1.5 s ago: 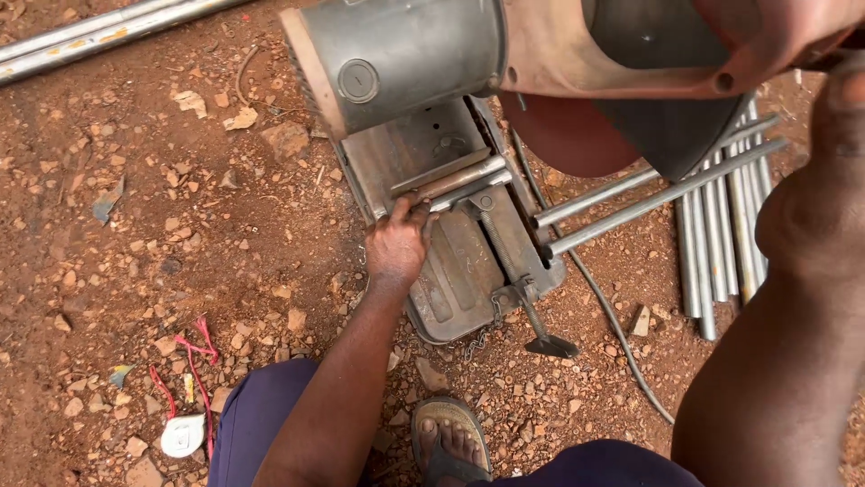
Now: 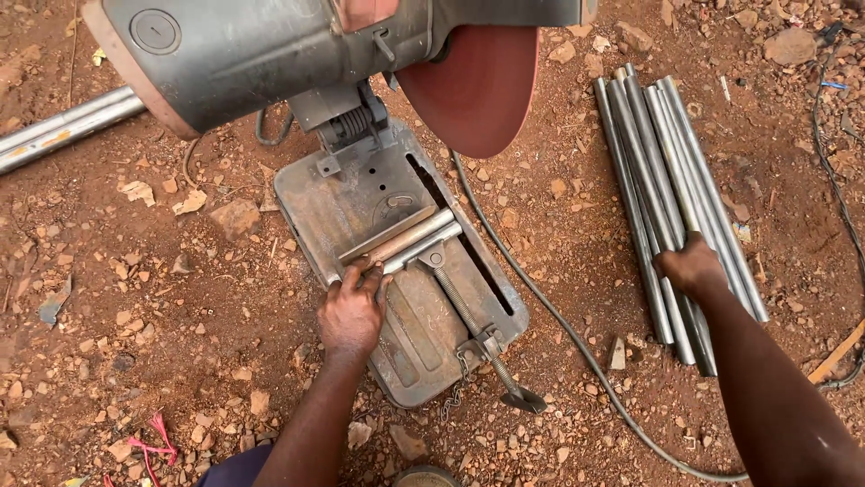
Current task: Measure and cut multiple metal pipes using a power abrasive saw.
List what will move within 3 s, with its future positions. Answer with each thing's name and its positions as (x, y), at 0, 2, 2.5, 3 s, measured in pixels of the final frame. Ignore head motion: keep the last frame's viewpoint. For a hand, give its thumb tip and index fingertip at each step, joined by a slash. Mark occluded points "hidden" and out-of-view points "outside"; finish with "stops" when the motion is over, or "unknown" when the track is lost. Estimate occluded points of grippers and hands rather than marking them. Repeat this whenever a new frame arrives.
pair of short pipe offcuts: (406, 243) (309, 357) (148, 476) outside
left hand: (388, 285)/(377, 271) (377, 278)/(362, 253) (372, 256)/(374, 245) (190, 398)/(133, 358)

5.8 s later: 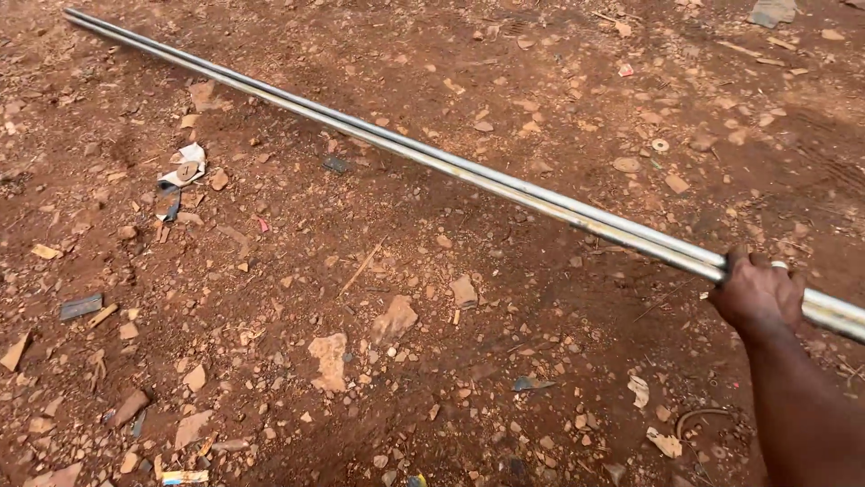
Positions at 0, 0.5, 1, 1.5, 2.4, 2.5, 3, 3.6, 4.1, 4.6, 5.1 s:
pair of long metal pipes: (446, 164) (650, 279) outside outside outside outside outside outside outside outside outside
right hand: (719, 289)/(736, 267) outside outside outside outside outside outside outside outside outside outside

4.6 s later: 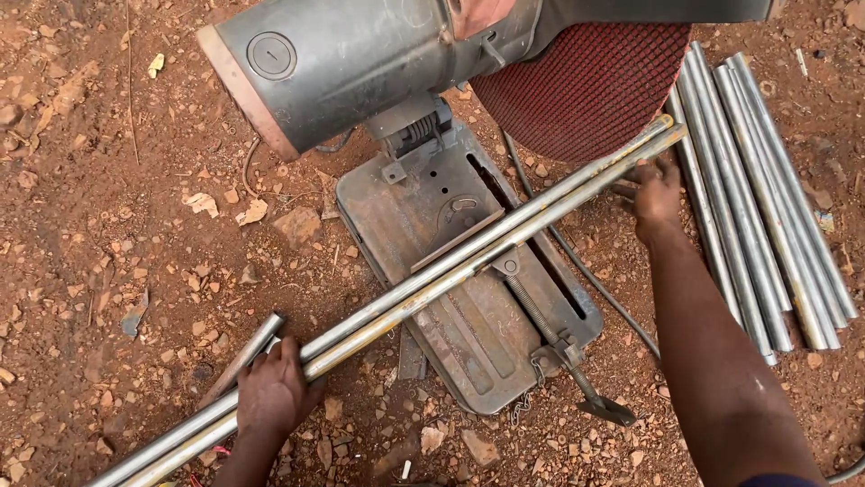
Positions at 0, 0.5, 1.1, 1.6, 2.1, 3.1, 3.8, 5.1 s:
pair of long metal pipes: (392, 307) (397, 307) (380, 319) (385, 321) (381, 321) (348, 347) (323, 352) (327, 356)
left hand: (317, 385)/(290, 347) (303, 391)/(284, 361) (296, 396)/(285, 358) (282, 386)/(286, 369) (292, 394)/(287, 369) (286, 398)/(286, 365) (302, 391)/(281, 355) (295, 405)/(240, 361)
right hand: (637, 168)/(652, 161) (650, 158)/(674, 138) (652, 159)/(675, 137) (645, 159)/(679, 143) (652, 159)/(672, 144) (645, 147)/(656, 148) (642, 151)/(652, 137) (687, 226)/(691, 217)

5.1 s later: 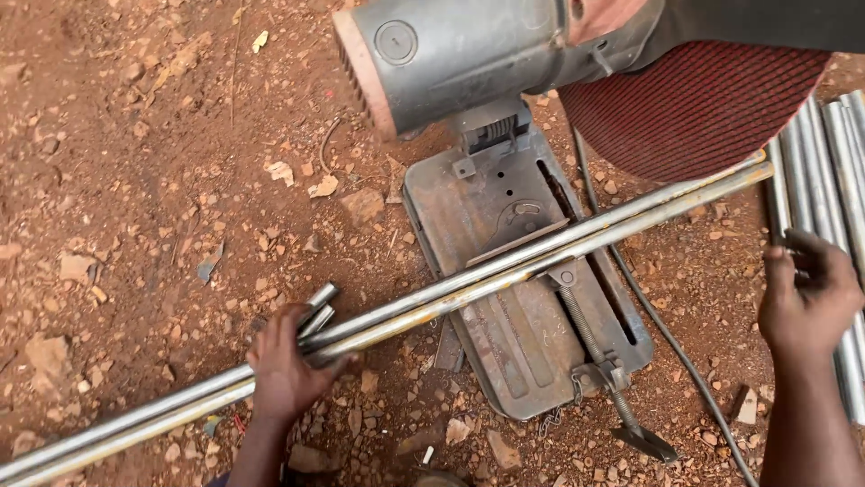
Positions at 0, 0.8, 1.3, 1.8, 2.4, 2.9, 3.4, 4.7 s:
pair of long metal pipes: (385, 319) (338, 341) stops
white tape measure: hidden outside (283, 446) (295, 419) (392, 425) (208, 402) (207, 396) (216, 381)
small white chalk piece: (427, 455) (419, 441) (424, 437) (433, 422) (424, 420) hidden hidden (523, 388)
left hand: (344, 360)/(302, 310) outside (293, 477)/(294, 424) (311, 446)/(289, 423) (417, 424)/(398, 394) (233, 396)/(230, 388) (175, 346)/(177, 346) (236, 370)/(235, 361)
right hand: (783, 256)/(790, 247) (421, 451)/(417, 436) (422, 447)/(414, 430) (434, 434)/(429, 422) (421, 408)/(413, 397) (623, 281)/(650, 281) (733, 173)/(734, 178) (500, 400)/(497, 394)

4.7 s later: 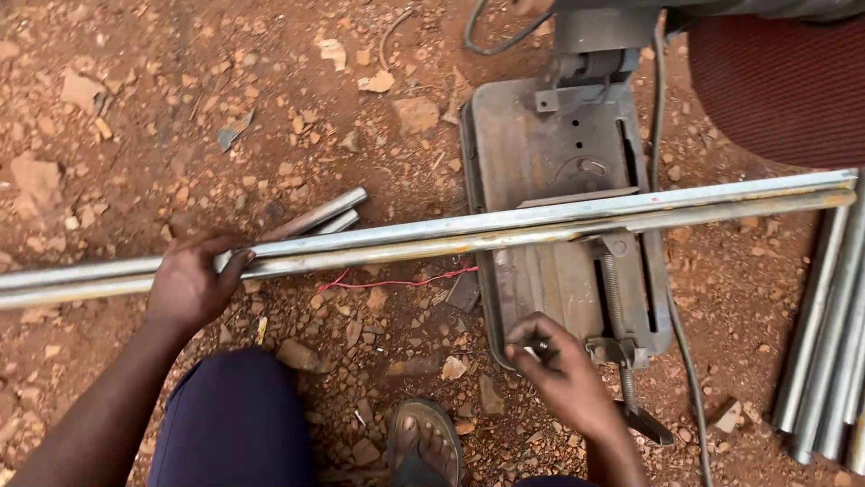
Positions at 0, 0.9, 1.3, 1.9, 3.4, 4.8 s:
white tape measure: (223, 260) (184, 265) (193, 258) (201, 266) (192, 252) (194, 253)
small white chalk piece: (538, 346) (406, 348) (382, 330) (362, 242) (507, 212) (486, 254)
left hand: (246, 253)/(245, 245) (209, 260)/(206, 256) (214, 256)/(209, 249) (220, 257)/(215, 251) (221, 247)/(212, 245) (221, 249)/(211, 248)
right hand: (512, 351)/(510, 345) (410, 346)/(403, 344) (382, 331)/(388, 338) (359, 245)/(359, 239) (505, 219)/(509, 208) (487, 261)/(493, 248)

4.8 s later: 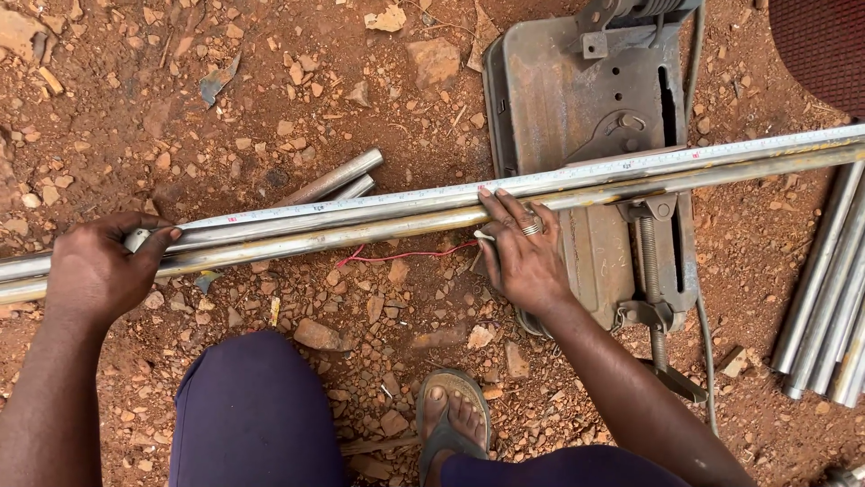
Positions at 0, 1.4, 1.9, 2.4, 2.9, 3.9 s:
white tape measure: (138, 241) (134, 249) (131, 249) (124, 246) (129, 250) (321, 311)
small white chalk piece: (484, 235) (510, 194) (517, 217) (502, 192) (525, 224) (410, 377)
left hand: (172, 235)/(158, 233) (176, 240)/(159, 235) (170, 242)/(157, 236) (162, 237)/(152, 231) (169, 242)/(158, 233) (344, 297)/(328, 286)
right hand: (485, 243)/(492, 229) (505, 204)/(513, 196) (516, 225)/(522, 214) (500, 198)/(507, 190) (525, 227)/(529, 222) (410, 387)/(412, 376)

